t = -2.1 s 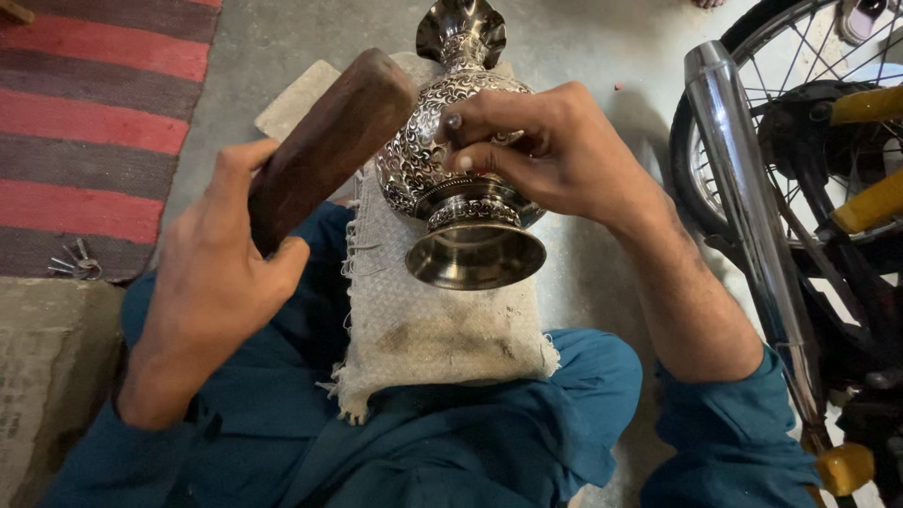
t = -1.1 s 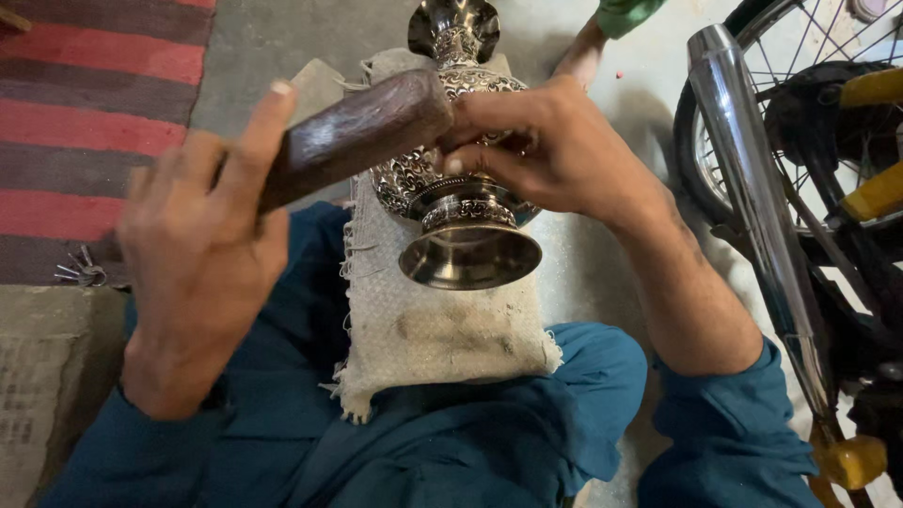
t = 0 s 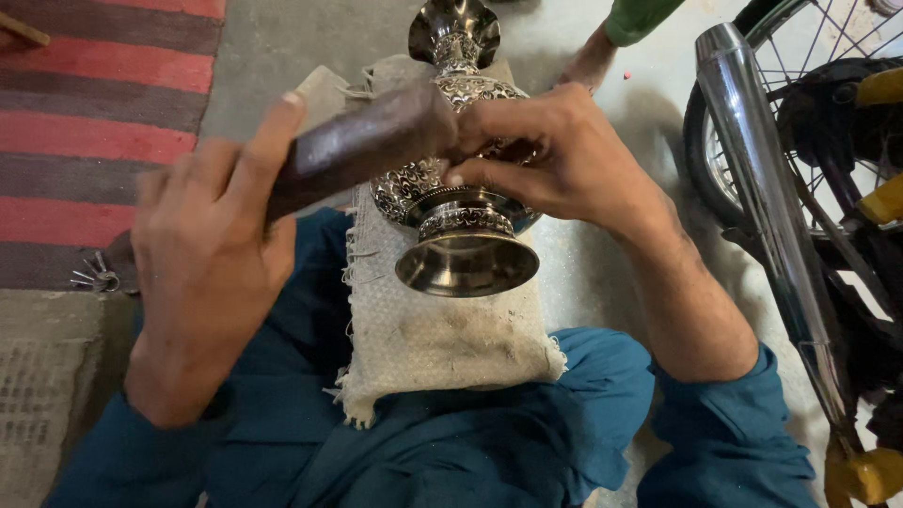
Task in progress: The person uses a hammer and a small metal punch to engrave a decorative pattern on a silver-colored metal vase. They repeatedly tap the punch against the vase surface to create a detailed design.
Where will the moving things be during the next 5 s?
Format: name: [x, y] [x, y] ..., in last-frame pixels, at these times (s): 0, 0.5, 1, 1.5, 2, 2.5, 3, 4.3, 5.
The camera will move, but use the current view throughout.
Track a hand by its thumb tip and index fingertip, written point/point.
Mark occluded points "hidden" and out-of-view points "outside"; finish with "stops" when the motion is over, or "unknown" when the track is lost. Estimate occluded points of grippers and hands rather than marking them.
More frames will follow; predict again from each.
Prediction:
dark wooden mallet stick: [303, 172] [298, 164] [301, 157] [300, 151] [309, 154] [290, 161] [295, 157] [281, 155] [280, 142]
small metal punch: [446, 139] [451, 138] [457, 138] [459, 141] [464, 141] hidden hidden hidden hidden
left hand: [290, 197]/[275, 106] [283, 193]/[283, 102] [280, 182]/[287, 89] [290, 185]/[290, 83] [282, 184]/[289, 76] [277, 161]/[309, 83] [264, 166]/[313, 75] [275, 161]/[339, 55] [299, 123]/[383, 55]
right hand: [456, 179]/[459, 154] [459, 174]/[459, 151] [459, 170]/[445, 145] [464, 172]/[448, 139] [464, 176]/[455, 154] [469, 179]/[458, 156] [469, 183]/[461, 160] [485, 179]/[476, 164] [484, 180]/[480, 159]

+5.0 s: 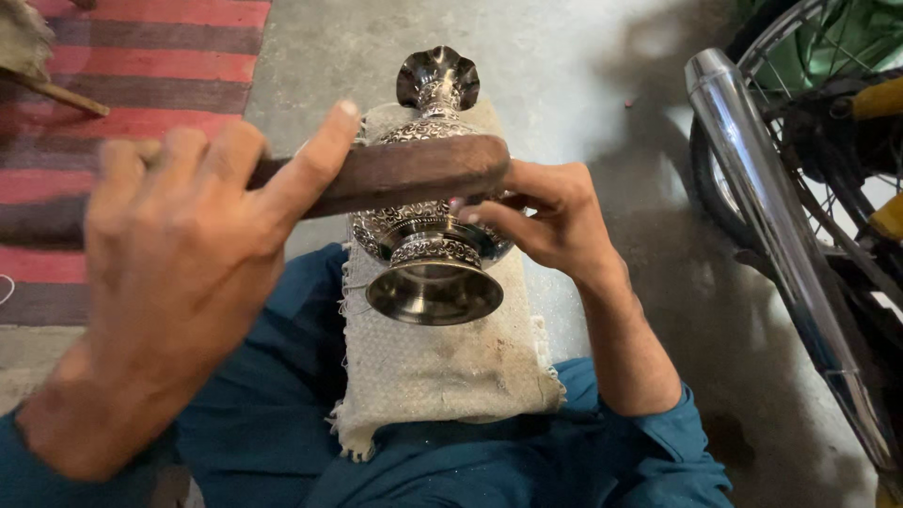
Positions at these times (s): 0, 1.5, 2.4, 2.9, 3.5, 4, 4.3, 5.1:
dark wooden mallet stick: [261, 186] [277, 178] [291, 167] [294, 160] [320, 170] [332, 150] [345, 140] [311, 379]
left hand: [281, 168]/[348, 107] [292, 193]/[357, 98] [303, 178]/[382, 85] [301, 164]/[385, 108] [340, 177]/[425, 94] [352, 153]/[438, 90] [370, 147]/[459, 95] [319, 402]/[311, 352]
right hand: [470, 211]/[465, 192] [473, 215]/[467, 207] [475, 223]/[473, 217] [477, 227]/[474, 218] [478, 224]/[482, 214] [480, 230]/[484, 216] [486, 228]/[481, 224] [541, 294]/[533, 288]

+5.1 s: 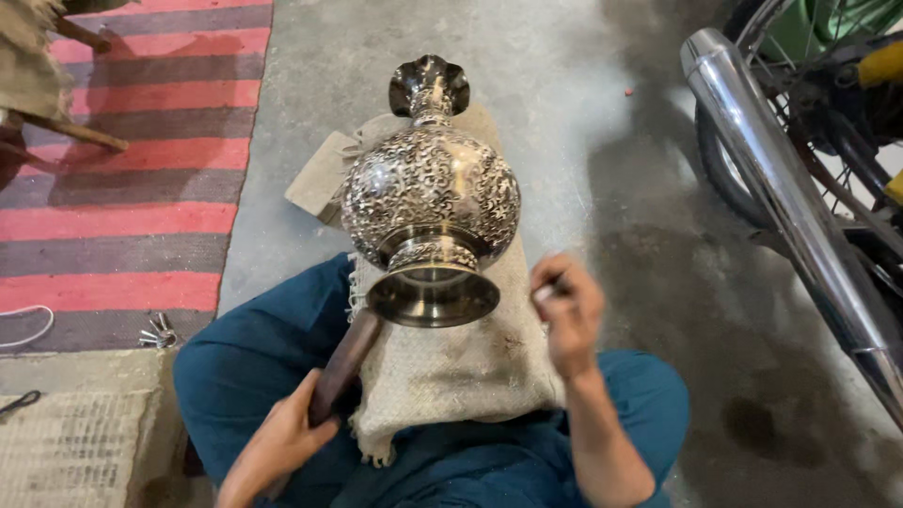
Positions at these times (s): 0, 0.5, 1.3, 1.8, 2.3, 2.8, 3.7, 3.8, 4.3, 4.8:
dark wooden mallet stick: [332, 388] [338, 382] [349, 373] [288, 343] [320, 312] [303, 284] [276, 244] [303, 255] [280, 249] [258, 241]
small metal punch: [550, 289] [562, 262] [586, 209] [404, 174] [382, 184] [377, 187] [382, 186] [384, 189] [379, 191] [387, 187]
left hand: [341, 410]/[330, 362] [473, 289]/[495, 263] [361, 386]/[345, 343] [358, 350]/[322, 331] [366, 353]/[337, 322] [329, 325]/[290, 273] [304, 291]/[231, 216] [309, 298]/[274, 219] [293, 282]/[231, 210] [290, 279]/[210, 204]
right hand: [548, 291]/[540, 285] [459, 310]/[454, 312] [590, 233]/[574, 217] [421, 211]/[404, 187] [405, 210]/[377, 184] [399, 213]/[375, 190] [407, 211]/[380, 186] [407, 214]/[380, 192] [402, 215]/[377, 194] [407, 207]/[375, 189]

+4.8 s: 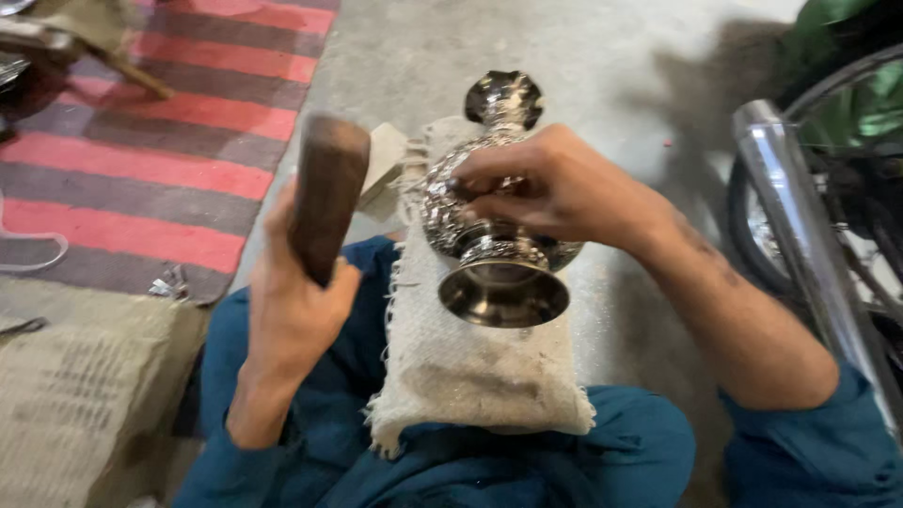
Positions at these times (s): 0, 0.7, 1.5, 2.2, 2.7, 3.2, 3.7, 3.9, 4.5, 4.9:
dark wooden mallet stick: [322, 212] [330, 207] [351, 209] [349, 201] [332, 180] [361, 178] [363, 197] [374, 164] [384, 175] [365, 186]
small metal punch: [456, 185] [456, 181] [467, 183] [475, 181] [484, 180] [493, 180] [501, 187] [504, 178] [513, 185] [510, 199]
left hand: [339, 255]/[289, 166] [334, 253]/[298, 165] [328, 244]/[328, 157] [338, 224]/[331, 133] [347, 226]/[300, 112] [350, 227]/[351, 126] [339, 219]/[379, 134] [343, 228]/[365, 129] [356, 220]/[362, 100] [336, 181]/[393, 112]
right hand: [470, 208]/[444, 184] [474, 210]/[450, 183] [477, 211]/[457, 183] [487, 210]/[468, 180] [496, 207]/[478, 174] [500, 205]/[484, 186] [504, 208]/[497, 187] [508, 209]/[495, 186] [509, 213]/[500, 183] [513, 215]/[505, 194]

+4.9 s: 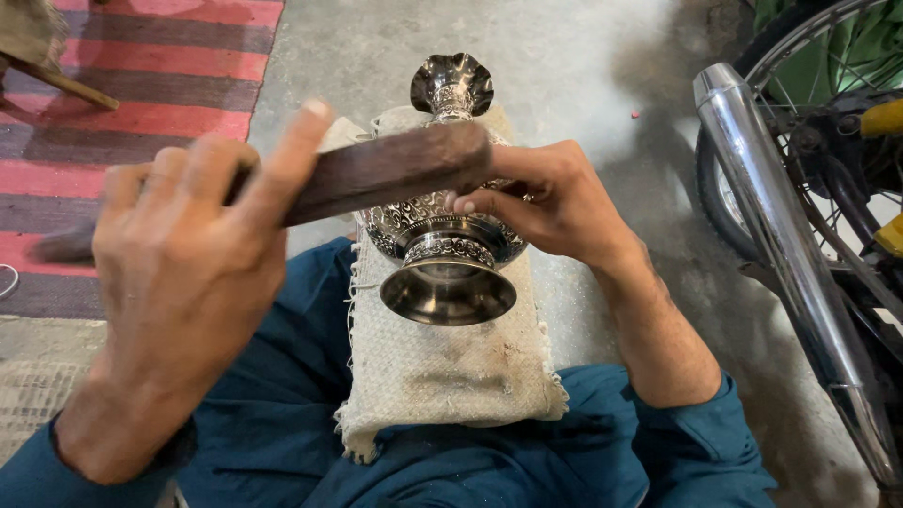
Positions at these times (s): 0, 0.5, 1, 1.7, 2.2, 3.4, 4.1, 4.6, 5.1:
dark wooden mallet stick: [299, 190] [329, 175] [359, 144] [366, 164] [328, 170] [340, 159] [300, 184] hidden hidden
small metal punch: [463, 189] [469, 179] [473, 183] [477, 185] hidden [488, 200] [582, 172] [591, 274] [568, 276]
left hand: [271, 188]/[315, 110] [291, 202]/[309, 98] [301, 222]/[300, 82] [288, 194]/[335, 87] [279, 167]/[356, 108] [282, 155]/[372, 95] [234, 241]/[236, 129] unknown
right hand: [467, 205]/[457, 185] [463, 205]/[452, 182] [466, 206]/[460, 190] [471, 211]/[461, 191] [472, 212]/[465, 196] [482, 213]/[479, 199] [565, 183]/[565, 169] [587, 266]/[583, 258] [554, 282]/[548, 275]

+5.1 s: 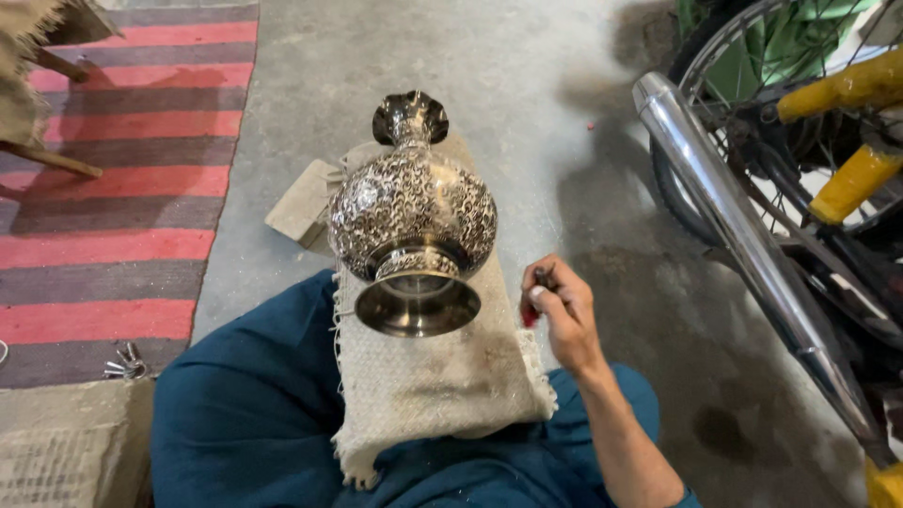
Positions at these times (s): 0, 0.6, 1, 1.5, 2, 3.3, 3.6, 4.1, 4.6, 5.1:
dark wooden mallet stick: hidden [347, 375] [347, 375] [347, 375] [348, 393] [287, 300] [271, 272] [275, 275] [259, 262] [269, 254]
small metal punch: [543, 282] hidden hidden hidden [537, 233] [379, 212] [378, 211] [381, 210] [379, 208] [385, 201]
left hand: [138, 450]/[65, 433] [357, 374]/[330, 323] [440, 300]/[459, 270] [278, 284]/[277, 263] [336, 413]/[322, 373] [318, 336]/[280, 291] [301, 318]/[249, 240] [290, 310]/[253, 225] [288, 303]/[240, 224] [275, 300]/[248, 217]
right hand: [531, 290]/[524, 284] [442, 330]/[439, 330] [451, 329]/[448, 332] [518, 306]/[521, 313] [530, 233]/[522, 213] [401, 236]/[377, 209] [400, 234]/[376, 209] [403, 236]/[372, 210] [403, 235]/[376, 208] [407, 229]/[384, 204]

